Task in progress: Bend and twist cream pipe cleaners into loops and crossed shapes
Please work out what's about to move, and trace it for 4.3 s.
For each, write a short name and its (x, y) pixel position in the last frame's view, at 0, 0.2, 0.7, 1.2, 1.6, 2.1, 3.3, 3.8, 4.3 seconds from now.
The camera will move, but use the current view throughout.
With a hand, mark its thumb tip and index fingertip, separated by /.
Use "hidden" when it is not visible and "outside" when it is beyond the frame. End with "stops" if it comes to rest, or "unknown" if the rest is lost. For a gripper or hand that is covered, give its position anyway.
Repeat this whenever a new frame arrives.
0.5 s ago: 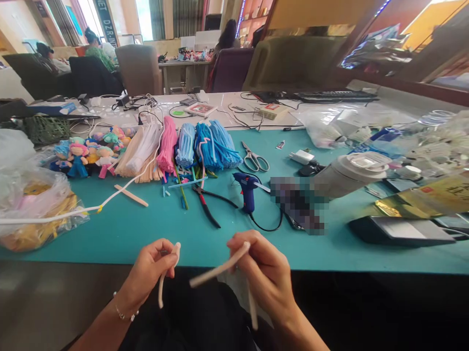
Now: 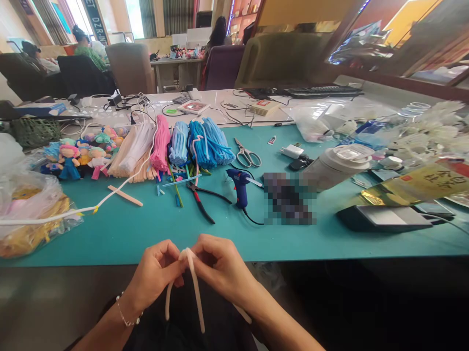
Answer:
cream pipe cleaner: (173, 281) (175, 281) (178, 279) (175, 277) (168, 263) (175, 272) (168, 286) (177, 297) (167, 277)
cream pipe cleaner: (202, 280) (202, 281) (206, 280) (225, 271) (230, 262) (184, 254) (202, 238) (203, 239) (215, 236)
left hand: (194, 257)/(178, 264) (195, 265)/(178, 268) (186, 260)/(182, 267) (181, 253)/(183, 261) (167, 239)/(166, 245) (170, 239)/(172, 248) (184, 264)/(174, 277) (183, 273)/(176, 283) (186, 277)/(169, 283)
right hand: (179, 256)/(189, 267) (182, 253)/(197, 268) (180, 252)/(197, 264) (208, 235)/(212, 240) (242, 239)/(235, 250) (206, 267)/(193, 278) (190, 265)/(188, 273) (194, 271)/(192, 275) (198, 262)/(194, 271)

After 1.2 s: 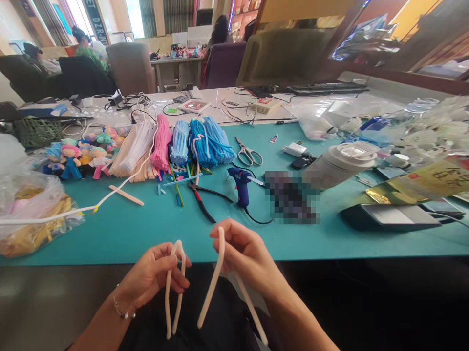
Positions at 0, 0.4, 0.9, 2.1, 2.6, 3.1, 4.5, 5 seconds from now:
cream pipe cleaner: (176, 276) (168, 263) (175, 272) (168, 285) (178, 297) (168, 276) (147, 280) (148, 281)
cream pipe cleaner: (226, 270) (231, 262) (185, 254) (203, 238) (204, 238) (216, 235) (199, 265) (255, 266)
left hand: (182, 252)/(183, 261) (167, 238)/(167, 244) (170, 238)/(173, 248) (185, 263)/(175, 276) (184, 272)/(177, 282) (187, 276)/(170, 282) (110, 297)/(167, 266) (178, 260)/(177, 266)
right hand: (209, 234)/(213, 240) (243, 238)/(236, 250) (206, 266)/(193, 278) (190, 264)/(188, 272) (194, 270)/(192, 274) (198, 261)/(194, 270) (198, 264)/(193, 270) (197, 261)/(193, 266)

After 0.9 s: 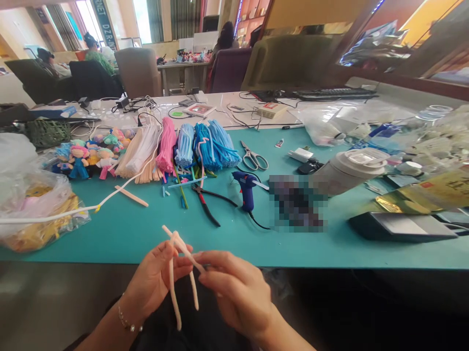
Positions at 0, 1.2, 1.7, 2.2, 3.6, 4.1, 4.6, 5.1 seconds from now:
cream pipe cleaner: (180, 273) (172, 287) (181, 299) (171, 278) (150, 281) (151, 282) (148, 272) (148, 268)
cream pipe cleaner: (190, 255) (207, 241) (209, 241) (221, 238) (203, 268) (260, 271) (262, 270) (262, 268)
left hand: (175, 240)/(177, 250) (189, 265)/(179, 278) (188, 274)/(181, 284) (191, 279)/(173, 284) (116, 295)/(172, 267) (182, 262)/(180, 268) (184, 260)/(187, 266) (184, 261)/(179, 276)
right hand: (212, 269)/(198, 280) (195, 267)/(192, 275) (199, 273)/(196, 277) (203, 264)/(199, 273) (201, 267)/(196, 273) (200, 264)/(197, 269) (202, 264)/(197, 267) (203, 263)/(198, 264)

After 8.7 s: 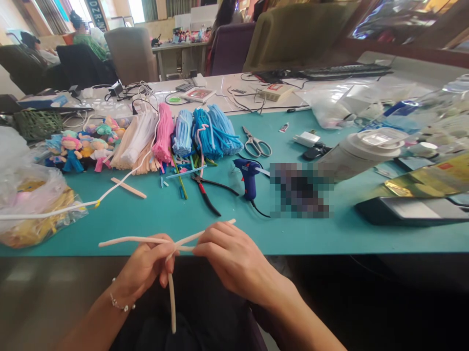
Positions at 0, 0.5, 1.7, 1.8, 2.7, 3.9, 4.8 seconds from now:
cream pipe cleaner: (161, 253) (160, 254) (168, 254) (168, 254) (173, 281) (163, 261) (170, 253)
cream pipe cleaner: (196, 240) (204, 254) (213, 293) (208, 296) (196, 256) (198, 234) (186, 231)
left hand: (178, 242)/(173, 256) (179, 249)/(175, 261) (188, 254)/(178, 268) (189, 255)/(178, 271) (180, 261)/(191, 273) (187, 254)/(186, 271) (178, 238)/(177, 258)
right hand: (205, 244)/(195, 255) (211, 248)/(206, 243) (192, 262)/(186, 262) (191, 261)/(186, 263) (184, 251)/(200, 267) (186, 261)/(193, 260) (178, 261)/(194, 270)

